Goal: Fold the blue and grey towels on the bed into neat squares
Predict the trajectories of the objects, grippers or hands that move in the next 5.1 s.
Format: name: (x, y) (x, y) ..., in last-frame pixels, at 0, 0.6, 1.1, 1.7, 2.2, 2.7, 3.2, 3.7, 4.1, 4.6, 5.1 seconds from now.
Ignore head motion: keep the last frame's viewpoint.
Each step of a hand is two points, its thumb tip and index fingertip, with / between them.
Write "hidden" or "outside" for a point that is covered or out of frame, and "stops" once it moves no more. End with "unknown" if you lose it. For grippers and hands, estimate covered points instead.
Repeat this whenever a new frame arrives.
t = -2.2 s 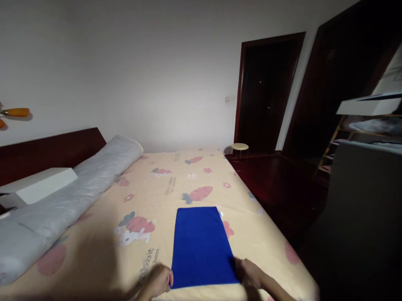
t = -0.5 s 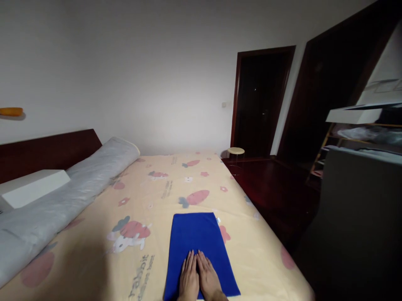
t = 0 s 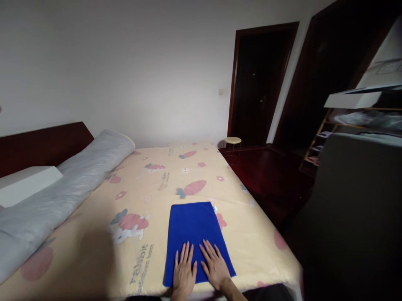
left hand: (193, 262)/(193, 246) (181, 268)/(177, 252) (180, 269)/(178, 252) (180, 268)/(177, 251) (179, 268)/(177, 252) (208, 273)/(211, 249) (181, 278)/(185, 251) (167, 278)/(173, 253) (168, 278)/(173, 253) (170, 275)/(172, 252) (192, 250)/(196, 232)
right hand: (201, 262)/(199, 245) (216, 264)/(217, 246) (189, 273)/(181, 256) (209, 282)/(200, 259) (224, 273)/(217, 256) (223, 271)/(216, 256) (226, 273)/(217, 255) (223, 270)/(215, 254) (184, 268)/(176, 253) (218, 244)/(211, 236) (198, 248)/(191, 234)

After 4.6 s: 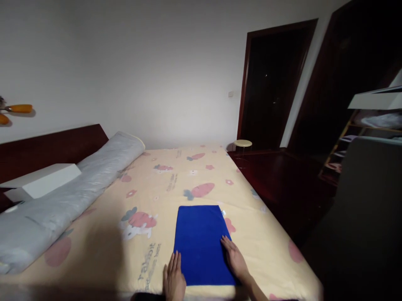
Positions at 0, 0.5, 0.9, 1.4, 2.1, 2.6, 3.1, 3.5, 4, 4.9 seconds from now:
left hand: (176, 276)/(179, 253) (199, 252)/(204, 235) (172, 245)/(176, 230) (193, 239)/(196, 224) (195, 230)/(200, 220) (190, 226)/(194, 215) (182, 215)/(180, 207) (187, 214)/(188, 204) (182, 217)/(181, 209) (201, 258)/(201, 243)
right hand: (227, 248)/(219, 240) (205, 251)/(198, 237) (228, 241)/(221, 231) (207, 239)/(200, 229) (205, 233)/(198, 223) (204, 228)/(198, 219) (212, 214)/(213, 207) (209, 213)/(209, 205) (217, 216)/(218, 208) (213, 257)/(206, 243)

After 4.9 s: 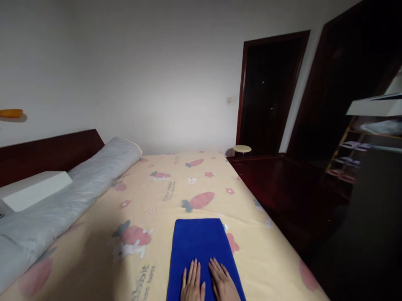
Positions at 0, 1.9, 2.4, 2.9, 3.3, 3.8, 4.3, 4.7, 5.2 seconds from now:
right hand: (215, 282)/(206, 264) outside/(240, 300) (247, 300)/(243, 298) outside/(240, 294) outside/(239, 289) (248, 300)/(240, 293) (248, 300)/(241, 294) (247, 300)/(241, 294) (235, 293)/(228, 286)

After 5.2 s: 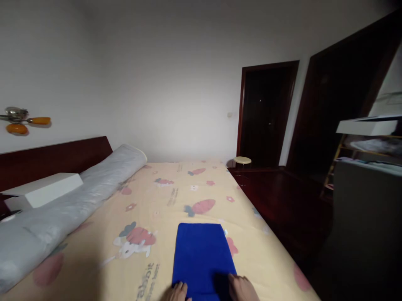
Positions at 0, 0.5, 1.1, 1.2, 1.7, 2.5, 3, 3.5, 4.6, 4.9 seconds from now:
blue towel: (203, 262) (204, 261) (204, 261) (203, 261) (204, 261) (203, 261) (202, 259) (203, 259) (202, 271) (203, 269)
left hand: (188, 298)/(186, 283) (188, 296)/(190, 283) (188, 295)/(187, 283) (188, 296)/(187, 284) (188, 299)/(188, 284) outside/(189, 287) (179, 299)/(189, 285) outside/(198, 294) outside/(197, 300) outside
right hand: (234, 290)/(227, 284) (202, 300)/(198, 291) (216, 298)/(213, 292) outside/(217, 293) outside/(238, 293) outside (234, 300)/(228, 298) outside/(224, 296) outside outside

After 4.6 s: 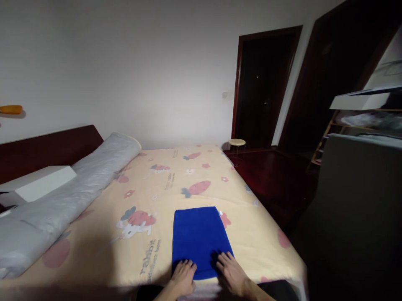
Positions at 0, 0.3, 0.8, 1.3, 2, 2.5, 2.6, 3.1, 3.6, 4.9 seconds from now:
left hand: (194, 285)/(196, 265) (195, 280)/(198, 267) (192, 274)/(196, 268) (178, 269)/(178, 268) (189, 268)/(199, 264) (182, 261)/(189, 253) stops
right hand: (223, 281)/(214, 264) (210, 277)/(205, 274) (210, 269)/(205, 263) (218, 263)/(216, 262) (212, 267)/(204, 261) (216, 267)/(207, 258) (205, 272)/(196, 262) (225, 257)/(219, 246) (198, 273)/(192, 260) (209, 262)/(203, 248)

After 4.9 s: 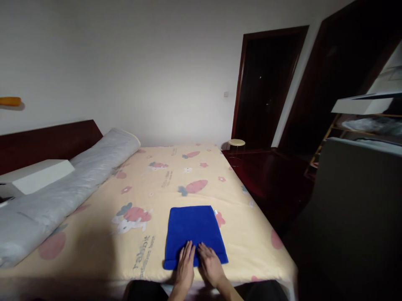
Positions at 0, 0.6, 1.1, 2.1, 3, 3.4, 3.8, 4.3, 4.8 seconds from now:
left hand: (187, 260)/(193, 244) (185, 255)/(188, 239) (171, 246)/(172, 235) (173, 269)/(181, 256) (172, 261)/(176, 261) (172, 261)/(176, 251) (182, 261)/(188, 255) (185, 260)/(191, 252) (178, 253)/(181, 240)
right hand: (201, 259)/(196, 246) (204, 251)/(199, 240) (220, 241)/(218, 233) (221, 260)/(213, 254) (216, 258)/(214, 260) (215, 261)/(209, 252) (204, 261)/(198, 256) (196, 264)/(190, 254) (209, 250)/(206, 240)

